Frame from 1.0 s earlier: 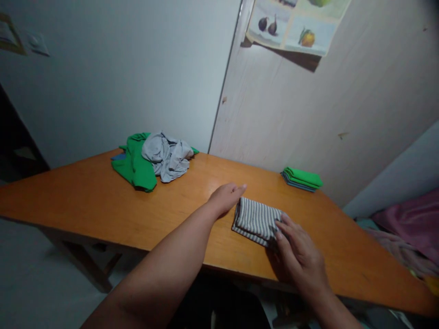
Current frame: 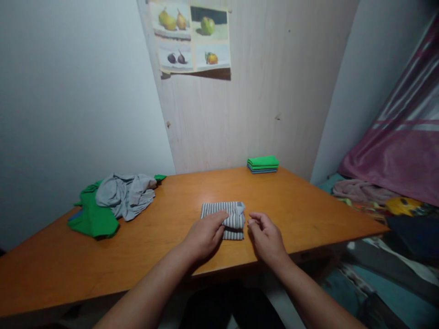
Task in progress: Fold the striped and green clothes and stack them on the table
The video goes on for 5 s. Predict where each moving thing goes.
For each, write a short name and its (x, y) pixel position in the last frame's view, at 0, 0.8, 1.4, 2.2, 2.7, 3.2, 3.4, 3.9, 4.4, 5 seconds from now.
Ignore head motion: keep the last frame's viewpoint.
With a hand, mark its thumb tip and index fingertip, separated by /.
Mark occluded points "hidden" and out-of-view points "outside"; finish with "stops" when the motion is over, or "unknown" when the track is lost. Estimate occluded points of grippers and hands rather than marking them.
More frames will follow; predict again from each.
gray and white striped garment: (224, 219) (227, 219) (225, 220) (223, 221) (227, 235) (233, 245) (233, 240) (235, 246) (234, 248) (235, 255)
left hand: (223, 227)/(231, 216) (235, 219)/(233, 203) (237, 226)/(233, 208) (228, 207)/(223, 203) (234, 223)/(226, 220) (238, 268)/(234, 235) (227, 271)/(229, 240) (221, 241)/(219, 240) (220, 245)/(217, 241) (224, 249)/(216, 241)
right hand: (250, 219)/(249, 217) (253, 217)/(250, 216) (254, 219)/(250, 217) (275, 237)/(267, 236) (260, 275)/(256, 243) (258, 263)/(238, 246) (255, 252)/(242, 237) (254, 241)/(246, 212) (251, 245)/(253, 245) (253, 237)/(249, 224)

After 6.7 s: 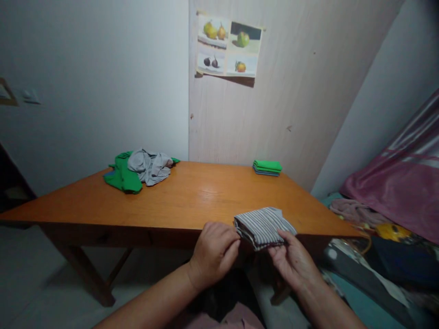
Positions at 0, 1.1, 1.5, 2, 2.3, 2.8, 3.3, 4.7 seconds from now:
gray and white striped garment: (264, 228) (259, 226) (259, 227) (249, 243) (240, 261) (243, 245) (272, 196) (272, 158)
left hand: (237, 243)/(241, 242) (233, 221)/(237, 217) (232, 211)/(240, 215) (234, 215)/(245, 227) (239, 220)/(244, 227) (241, 208)/(245, 217) (235, 190)/(231, 192) (241, 193)/(236, 186)
right hand: (275, 231)/(277, 223) (271, 230)/(271, 218) (273, 229)/(271, 217) (268, 239)/(260, 227) (259, 250)/(250, 238) (262, 244)/(252, 229) (285, 195)/(282, 187) (273, 159)/(273, 156)

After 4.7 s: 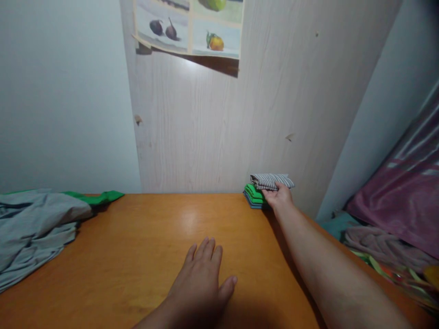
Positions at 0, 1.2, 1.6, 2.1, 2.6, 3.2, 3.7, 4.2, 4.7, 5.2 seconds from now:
right hand: (274, 184)/(273, 179) (287, 191)/(284, 193) (298, 196)/(294, 198) (279, 187)/(283, 187) (295, 186)/(296, 185) (254, 180)/(255, 180) (250, 184)/(252, 184) (299, 183)/(297, 188) (277, 190)/(281, 193) (280, 188)/(282, 191)

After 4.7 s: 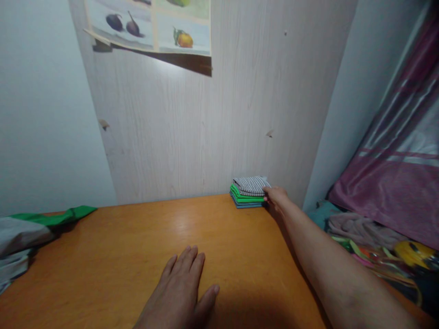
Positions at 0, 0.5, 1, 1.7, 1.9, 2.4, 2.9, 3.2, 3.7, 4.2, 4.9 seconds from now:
right hand: (261, 188)/(265, 190) (264, 186)/(266, 189) (269, 186)/(269, 188) (237, 182)/(242, 181) (239, 180)/(245, 177) (231, 221)/(229, 225) (208, 243)/(211, 257) (201, 255)/(207, 269) (201, 256)/(208, 269) (201, 258)/(207, 270) (201, 261)/(205, 271)

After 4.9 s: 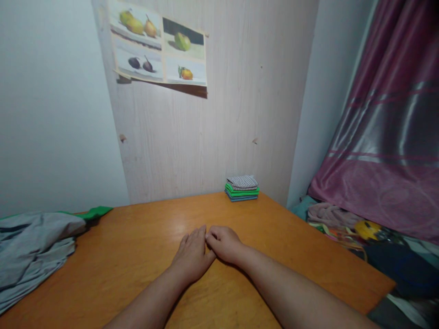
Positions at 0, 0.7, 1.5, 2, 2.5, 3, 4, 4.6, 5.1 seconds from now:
left hand: (214, 249)/(208, 232) (214, 249)/(210, 240) (213, 250)/(211, 240) (213, 249)/(210, 240) (213, 249)/(211, 240) (213, 249)/(210, 238) stops
right hand: (207, 237)/(210, 244) (208, 239)/(209, 245) (208, 240)/(209, 245) (208, 240)/(210, 245) (208, 240)/(210, 246) (208, 240)/(211, 246) (208, 239)/(210, 245) (210, 234)/(211, 240) (243, 189)/(242, 191)

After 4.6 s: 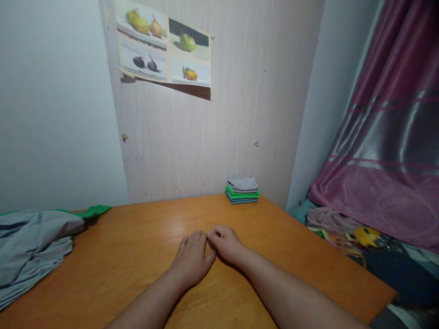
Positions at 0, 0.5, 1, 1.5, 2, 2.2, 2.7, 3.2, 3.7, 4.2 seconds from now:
gray and white striped garment: (243, 185) (243, 185) (242, 184) (242, 184) (240, 180) (236, 181) (242, 220) stops
folded green garment: (242, 196) (242, 196) (242, 196) (242, 196) (242, 196) (242, 196) (242, 196) (241, 191) (241, 190) (227, 176)
right hand: (209, 236)/(211, 242) (243, 191)/(242, 193) (250, 185)/(250, 188) (247, 183)/(249, 185) (242, 182)/(247, 180) (242, 185)/(244, 182) (258, 213)/(262, 217) (247, 201)/(244, 191) (247, 197)/(246, 194) (238, 179)/(237, 176)

